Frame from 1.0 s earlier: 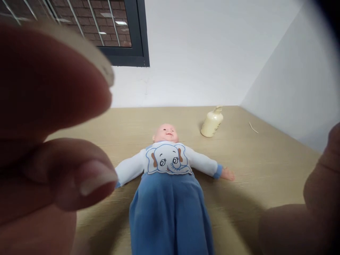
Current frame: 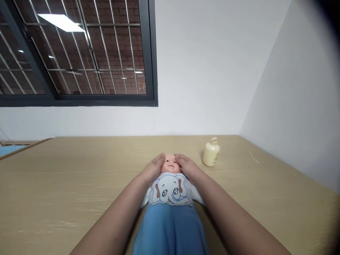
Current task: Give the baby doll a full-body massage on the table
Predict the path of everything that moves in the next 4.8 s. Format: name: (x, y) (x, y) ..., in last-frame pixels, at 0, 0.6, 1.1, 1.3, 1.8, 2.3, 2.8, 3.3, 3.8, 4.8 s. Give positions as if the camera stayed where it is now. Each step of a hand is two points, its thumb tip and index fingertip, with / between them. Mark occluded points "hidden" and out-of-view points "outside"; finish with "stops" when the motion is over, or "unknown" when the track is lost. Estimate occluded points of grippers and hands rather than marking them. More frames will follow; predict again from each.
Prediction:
baby doll in blue and white outfit: (170, 209) (169, 212) (170, 214) (169, 213) (169, 215) stops
left hand: (166, 155)/(169, 157) (168, 160)/(166, 158) (166, 161)/(166, 157) (163, 162)/(165, 157) (169, 162)/(165, 157) (165, 163)/(165, 157) (163, 164)/(164, 156) (169, 162)/(166, 157) (163, 163)/(164, 157) (164, 162)/(164, 157)
right hand: (175, 157)/(172, 155) (171, 161)/(170, 157) (172, 160)/(171, 157) (174, 162)/(171, 157) (170, 163)/(171, 157) (174, 162)/(172, 155) (175, 167)/(172, 155) (171, 163)/(171, 157) (175, 166)/(173, 156) (174, 163)/(172, 156)

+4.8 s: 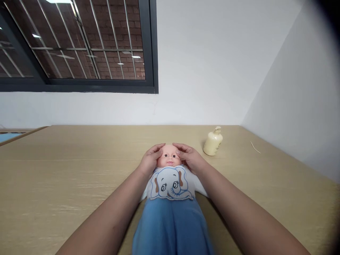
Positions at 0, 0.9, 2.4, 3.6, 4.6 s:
left hand: (165, 151)/(164, 145) (169, 150)/(167, 148) (165, 152)/(165, 147) (165, 151)/(166, 147) (168, 161)/(166, 147)
right hand: (175, 151)/(173, 145) (172, 151)/(171, 146) (176, 155)/(172, 145) (175, 153)/(172, 146) (168, 164)/(173, 143)

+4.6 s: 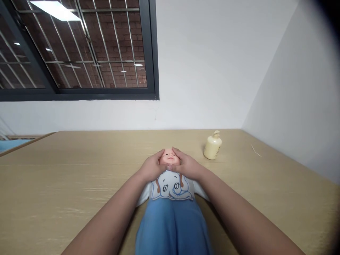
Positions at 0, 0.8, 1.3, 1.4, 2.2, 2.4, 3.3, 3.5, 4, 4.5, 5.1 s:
left hand: (169, 165)/(167, 151) (168, 161)/(163, 148) (169, 163)/(165, 149) (171, 164)/(167, 150) (166, 157)/(166, 150) (171, 162)/(167, 150) (168, 158)/(166, 149) (171, 162)/(165, 149) (169, 162)/(166, 150) (169, 159)/(168, 150) (169, 162)/(167, 150)
right hand: (169, 167)/(174, 147) (173, 164)/(174, 147) (172, 161)/(174, 147) (170, 164)/(174, 146) (177, 157)/(174, 148) (172, 161)/(174, 147) (175, 156)/(174, 147) (171, 164)/(174, 147) (175, 162)/(174, 147) stops

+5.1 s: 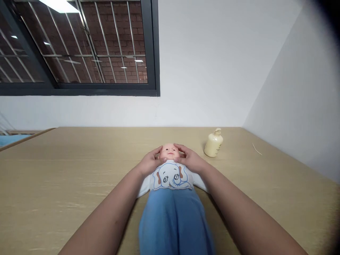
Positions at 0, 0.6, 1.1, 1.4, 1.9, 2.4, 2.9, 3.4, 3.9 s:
left hand: (169, 159)/(167, 147) (170, 157)/(167, 147) (169, 158)/(167, 148) (165, 156)/(167, 148) (172, 158)/(170, 149) (168, 158)/(166, 147) (162, 149)/(164, 147) (159, 144)/(160, 145) (171, 138)/(170, 139)
right hand: (174, 160)/(174, 145) (173, 158)/(174, 144) (174, 159)/(174, 144) (178, 158)/(175, 146) (171, 160)/(174, 145) (176, 159)/(175, 145) (178, 151)/(174, 146) (186, 145)/(184, 146) (201, 136)/(198, 139)

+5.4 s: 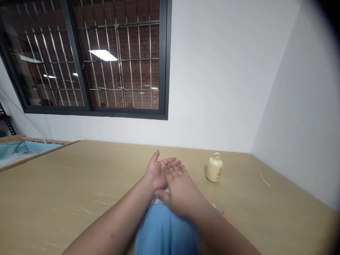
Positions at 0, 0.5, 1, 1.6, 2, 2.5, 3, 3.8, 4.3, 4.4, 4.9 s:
left hand: (160, 150)/(175, 156) (151, 151)/(168, 155) (152, 154)/(169, 158) (149, 154)/(166, 157) (151, 155)/(162, 158) (162, 185)/(166, 181) (164, 189)/(168, 183) outside/(199, 226) (164, 194)/(170, 181) (163, 190)/(168, 181) (163, 191)/(169, 182)
right hand: (154, 192)/(164, 166) (145, 203)/(156, 169) (144, 211)/(153, 170) (139, 226)/(150, 173) (155, 205)/(156, 184) (161, 254)/(151, 242) (169, 230)/(162, 195) (182, 191)/(177, 184) (180, 193)/(175, 184) (181, 192)/(176, 184) outside/(143, 239)

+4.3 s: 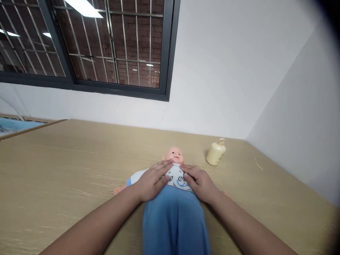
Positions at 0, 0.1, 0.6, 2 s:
right hand: (185, 176)/(179, 168) (185, 175)/(179, 168) outside/(153, 222) (180, 182)/(178, 167)

